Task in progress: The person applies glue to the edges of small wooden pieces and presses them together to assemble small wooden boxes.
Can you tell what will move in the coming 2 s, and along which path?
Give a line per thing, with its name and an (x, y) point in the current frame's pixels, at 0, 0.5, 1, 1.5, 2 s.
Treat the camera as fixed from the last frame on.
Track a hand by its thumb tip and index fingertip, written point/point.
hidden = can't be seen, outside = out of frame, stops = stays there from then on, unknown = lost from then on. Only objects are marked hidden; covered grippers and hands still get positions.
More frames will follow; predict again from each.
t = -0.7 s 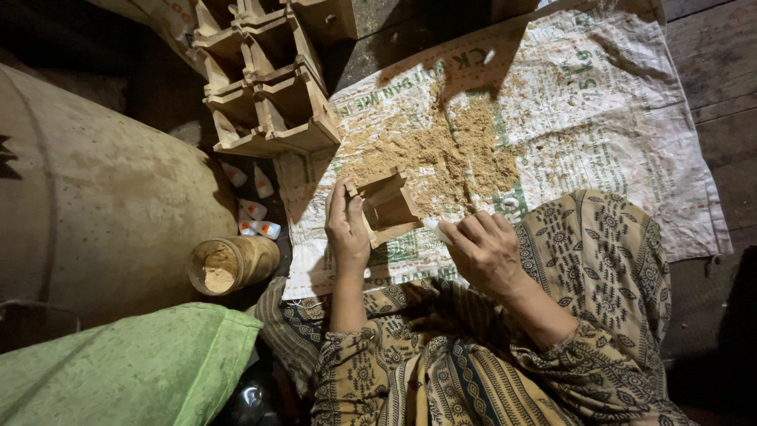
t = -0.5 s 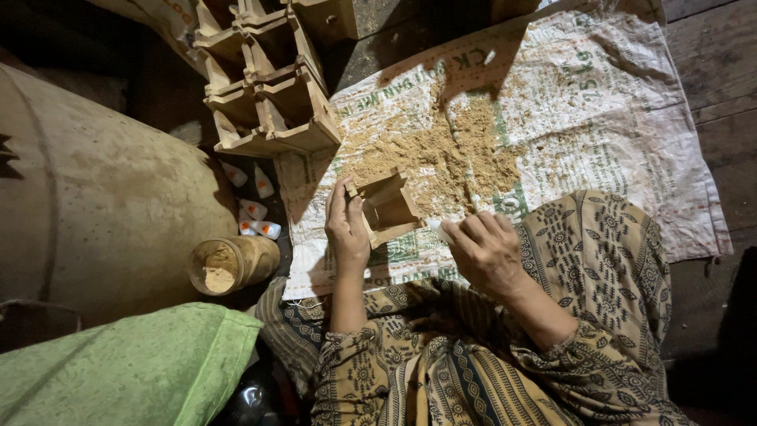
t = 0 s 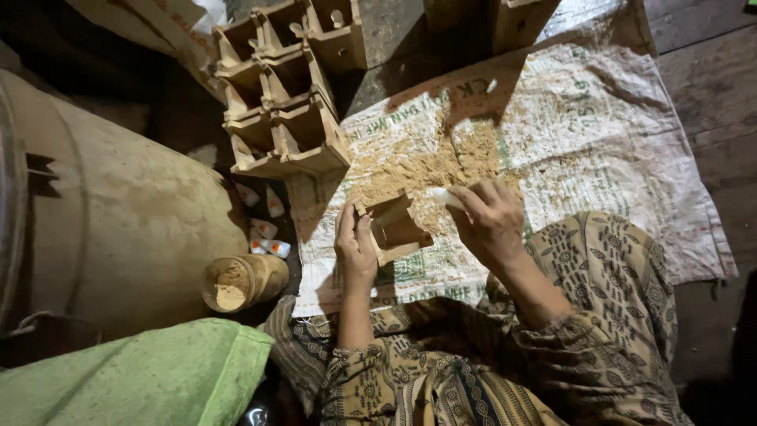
small white glue bottle: (447, 198) (432, 202) (429, 204) (440, 201) (400, 214)
right hand: (455, 201)/(455, 193) (439, 202)/(436, 196) (434, 205)/(429, 201) (448, 202)/(447, 197) (416, 218)/(401, 208)

